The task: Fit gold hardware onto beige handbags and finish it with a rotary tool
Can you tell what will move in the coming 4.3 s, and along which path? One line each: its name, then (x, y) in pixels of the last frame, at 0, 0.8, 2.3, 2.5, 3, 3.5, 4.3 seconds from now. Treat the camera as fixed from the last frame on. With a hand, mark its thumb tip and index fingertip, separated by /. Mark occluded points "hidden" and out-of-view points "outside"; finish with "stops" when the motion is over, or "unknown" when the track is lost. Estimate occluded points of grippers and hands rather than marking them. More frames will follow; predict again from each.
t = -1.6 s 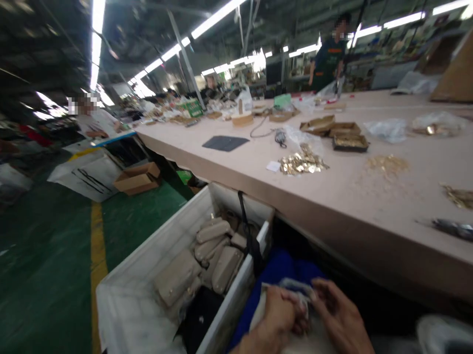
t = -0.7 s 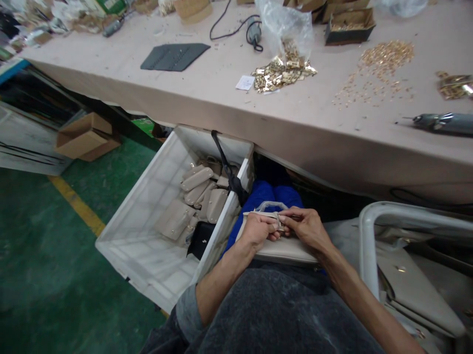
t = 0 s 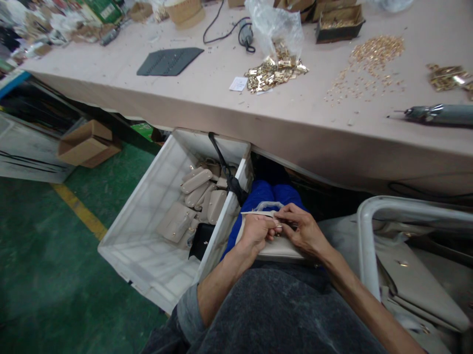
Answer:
gold clasp fitting: (276, 223) (279, 223) (280, 221) (281, 222) (280, 221) (280, 221) (283, 214)
left hand: (279, 223)/(279, 226) (276, 219)/(284, 215) (280, 222)/(280, 221) (279, 219)/(280, 222) (278, 219)/(281, 222) (280, 226)/(281, 222) (284, 222)/(282, 217)
right hand: (281, 221)/(273, 218) (280, 219)/(279, 227) (281, 216)/(285, 226) (281, 216)/(283, 225) (282, 218)/(287, 228) (282, 214)/(286, 224) (285, 208)/(289, 218)

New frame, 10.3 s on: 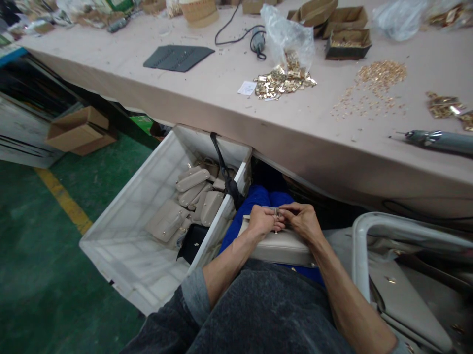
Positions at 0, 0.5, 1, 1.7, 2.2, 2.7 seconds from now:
beige handbag with top handle: (279, 245) (279, 244) (279, 245) (279, 244) (278, 244) (288, 236)
right hand: (280, 210)/(279, 209) (280, 211)/(278, 210) (279, 212)/(277, 212) (279, 210)/(278, 211) (294, 205)/(290, 207) outside

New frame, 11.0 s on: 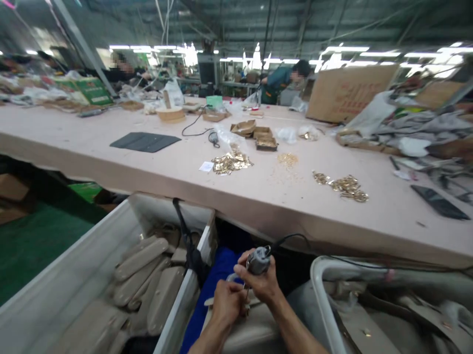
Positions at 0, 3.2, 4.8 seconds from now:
beige handbag with top handle: (250, 329) hidden (260, 318)
grey corded rotary tool: (256, 263) (340, 186) hidden
right hand: (238, 265)/(242, 261) (337, 177)/(349, 187) unknown

